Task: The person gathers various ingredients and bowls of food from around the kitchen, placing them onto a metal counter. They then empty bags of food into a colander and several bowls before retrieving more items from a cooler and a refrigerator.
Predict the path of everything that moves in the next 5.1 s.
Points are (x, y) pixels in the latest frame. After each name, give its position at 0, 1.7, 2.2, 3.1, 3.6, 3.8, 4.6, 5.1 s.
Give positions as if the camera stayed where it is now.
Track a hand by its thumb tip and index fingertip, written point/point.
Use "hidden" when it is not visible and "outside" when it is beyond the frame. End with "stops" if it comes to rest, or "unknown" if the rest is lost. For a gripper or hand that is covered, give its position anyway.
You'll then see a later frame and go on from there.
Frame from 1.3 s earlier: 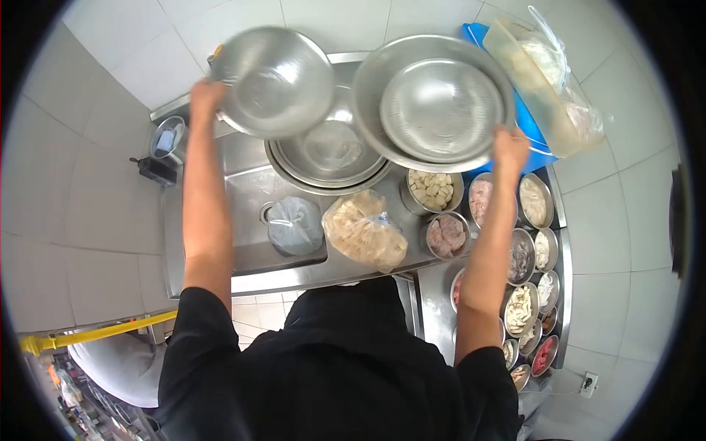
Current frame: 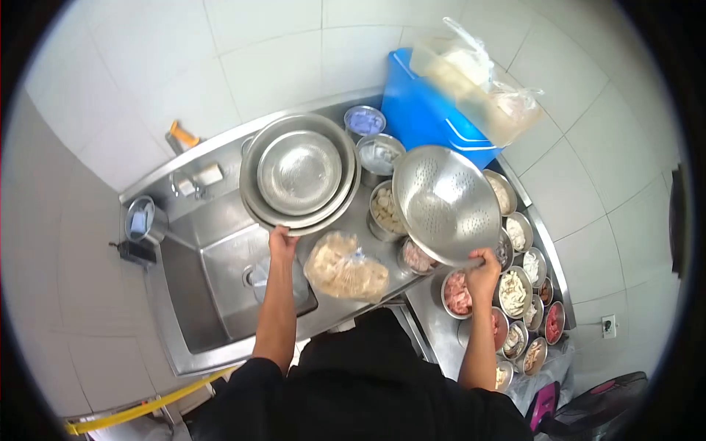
perforated steel colander: (446, 205) hidden (304, 175) stops
clear bag for pale food strips: (345, 268) (345, 268) (345, 268) (315, 279) (276, 280) (279, 267) (263, 144) (285, 120)

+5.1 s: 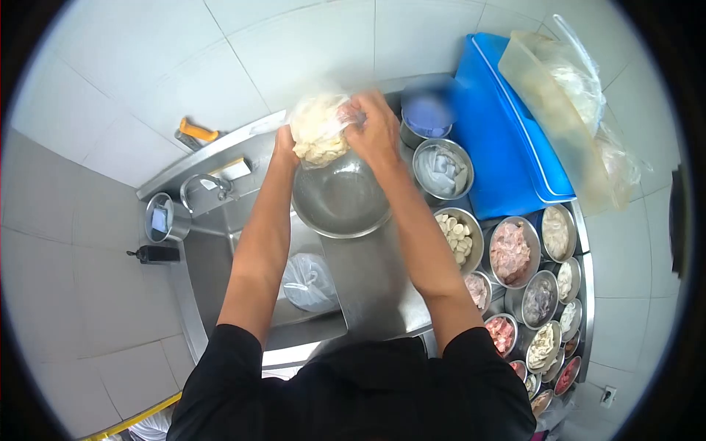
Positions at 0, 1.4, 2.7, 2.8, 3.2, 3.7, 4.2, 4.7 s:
clear bag for pale food strips: (322, 128) (334, 138) (348, 143) (350, 137) (373, 141) (386, 108) (399, 113) (357, 359)
left hand: (296, 111)/(315, 107) (297, 115)/(289, 106) (325, 83)/(332, 94) (327, 88)/(333, 97) (339, 73)/(351, 85) (300, 87)/(292, 80) (306, 228)/(303, 217) (360, 365)/(374, 354)
right hand: (351, 111)/(351, 101) (370, 137)/(373, 122) (362, 100)/(364, 111) (364, 100)/(365, 112) (406, 93)/(401, 92) (409, 129)/(406, 125) (431, 113)/(418, 108) (372, 385)/(389, 378)

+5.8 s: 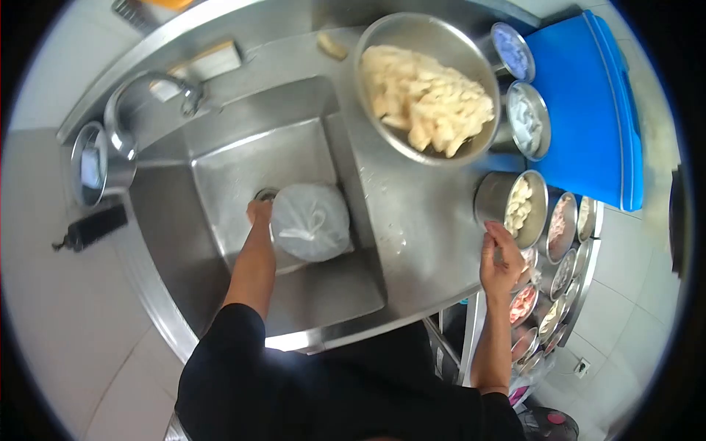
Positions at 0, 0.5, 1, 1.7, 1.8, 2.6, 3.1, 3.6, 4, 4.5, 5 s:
perforated steel colander: (426, 90) (426, 90) (426, 90) (426, 90) (426, 90) (550, 186) (530, 194) (565, 237) stops
knotted grey-white plastic bag: (310, 222) (310, 222) (310, 222) (310, 222) (310, 222) (310, 222) (310, 222) (310, 222) (315, 235) (361, 228) (427, 134)
small pale food strip: (331, 45) (331, 45) (341, 29) (361, 2) (417, 35) hidden hidden hidden hidden hidden hidden
pale food chunk: hidden hidden hidden (481, 43) (468, 51) (529, 131) (550, 174) stops
left hand: (267, 199)/(261, 202) (260, 190)/(251, 193) (426, 40)/(417, 19) (373, 11)/outside (402, 19)/(379, 2) (540, 127)/(532, 131) (494, 223)/(483, 217) (309, 243)/(294, 230) (301, 240)/(301, 232) (353, 232)/(357, 213) (445, 110)/(434, 99)
right hand: (492, 232)/(492, 223) (487, 53)/(477, 45) (463, 70)/(461, 62) (507, 37)/(512, 32) (515, 60)/(524, 56) (584, 239)/(579, 235) (569, 242)/(565, 237) (432, 334)/(435, 329) (458, 349)/(461, 342) unknown

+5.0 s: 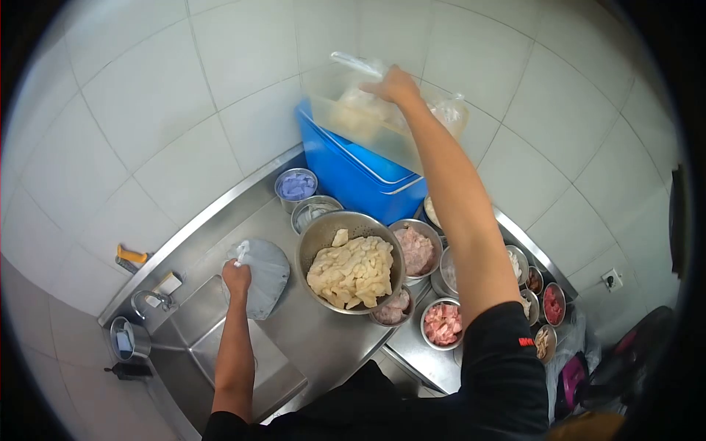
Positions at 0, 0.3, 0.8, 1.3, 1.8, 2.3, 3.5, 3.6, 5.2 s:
knotted grey-white plastic bag: (260, 277) (251, 282) (218, 315) (214, 347) (171, 320) (181, 274) (266, 240) stops
translucent rectangular plastic tub: (375, 121) (375, 121) (325, 149) (236, 255) (243, 270) (243, 270) (235, 264) (235, 266) hidden
small clear bag of pale pink meat: (447, 115) (447, 115) (373, 130) (228, 229) (237, 245) (241, 222) (216, 252) (216, 251) hidden
knotted clear bag of white food: (362, 108) (362, 108) (287, 134) (218, 274) stops
blue cooler lid: (359, 151) (359, 151) (359, 151) (359, 151) (359, 151) (359, 151) (359, 151) (359, 151) (443, 111)
left hand: (240, 264)/(237, 263) (228, 288)/(229, 288) (184, 304)/(183, 300) (188, 346)/(183, 344) (142, 312)/(137, 309) (138, 253)/(132, 250) (217, 298)/(216, 291) (218, 298)/(216, 292) (387, 179)/(396, 168)
right hand: (369, 85)/(389, 73) (422, 102)/(441, 86) (409, 120)/(409, 119) (248, 189)/(249, 185) (245, 206)/(246, 205) (239, 203)/(238, 194) (242, 250)/(233, 231) (240, 248)/(237, 234) (443, 67)/(454, 56)

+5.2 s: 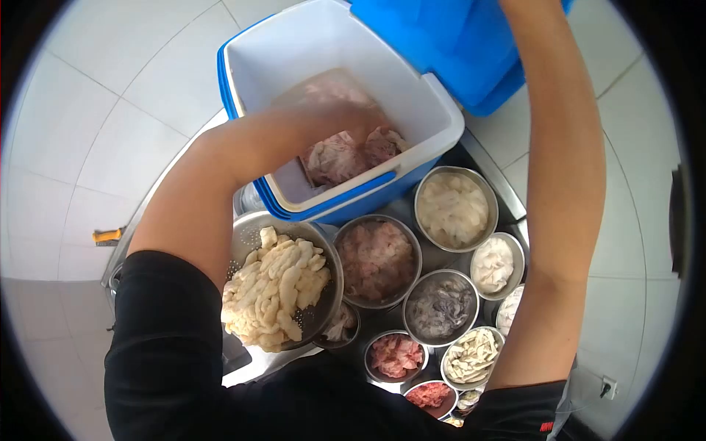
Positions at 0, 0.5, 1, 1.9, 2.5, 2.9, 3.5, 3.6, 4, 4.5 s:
blue cooler lid: (458, 44) (445, 46) (474, 74) (461, 50) (471, 52) (361, 62) (240, 192) stops
clear bag of pink raw meat: (334, 158) (334, 158) (334, 158) (334, 158) (322, 140) (322, 147) stops
left hand: (359, 146)/(384, 125) (315, 107)/(315, 97) (318, 117)/(318, 111) (359, 140)/(368, 134) (352, 129)/(399, 120) (144, 146)/(139, 97) (210, 336)/(210, 323) (225, 355)/(227, 342) (228, 381)/(235, 369) (258, 418)/(267, 409)
right hand: outside outside outside outside outside (252, 4)/outside (225, 348)/(229, 330) (254, 390)/(265, 385) (317, 425)/(326, 420) (320, 428)/(324, 426)

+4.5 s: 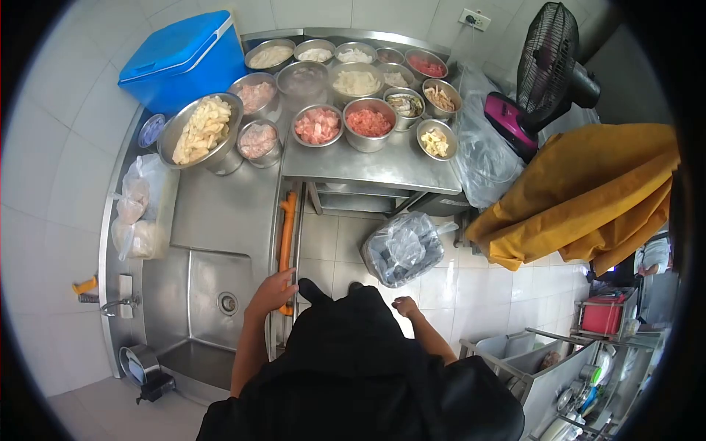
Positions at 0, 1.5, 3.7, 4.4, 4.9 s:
blue cooler lid: (174, 46) (174, 46) outside outside outside
clear bag of reddish raw meat: (213, 67) (213, 67) (213, 67) (218, 65) (176, 48)
left hand: (295, 286)/(293, 267) (248, 263)/(245, 251) (170, 5)/(168, 1) (202, 63)/(210, 57) (167, 42)/(166, 38)
right hand: (392, 302)/(394, 301) (380, 250)/(379, 245) outside outside outside

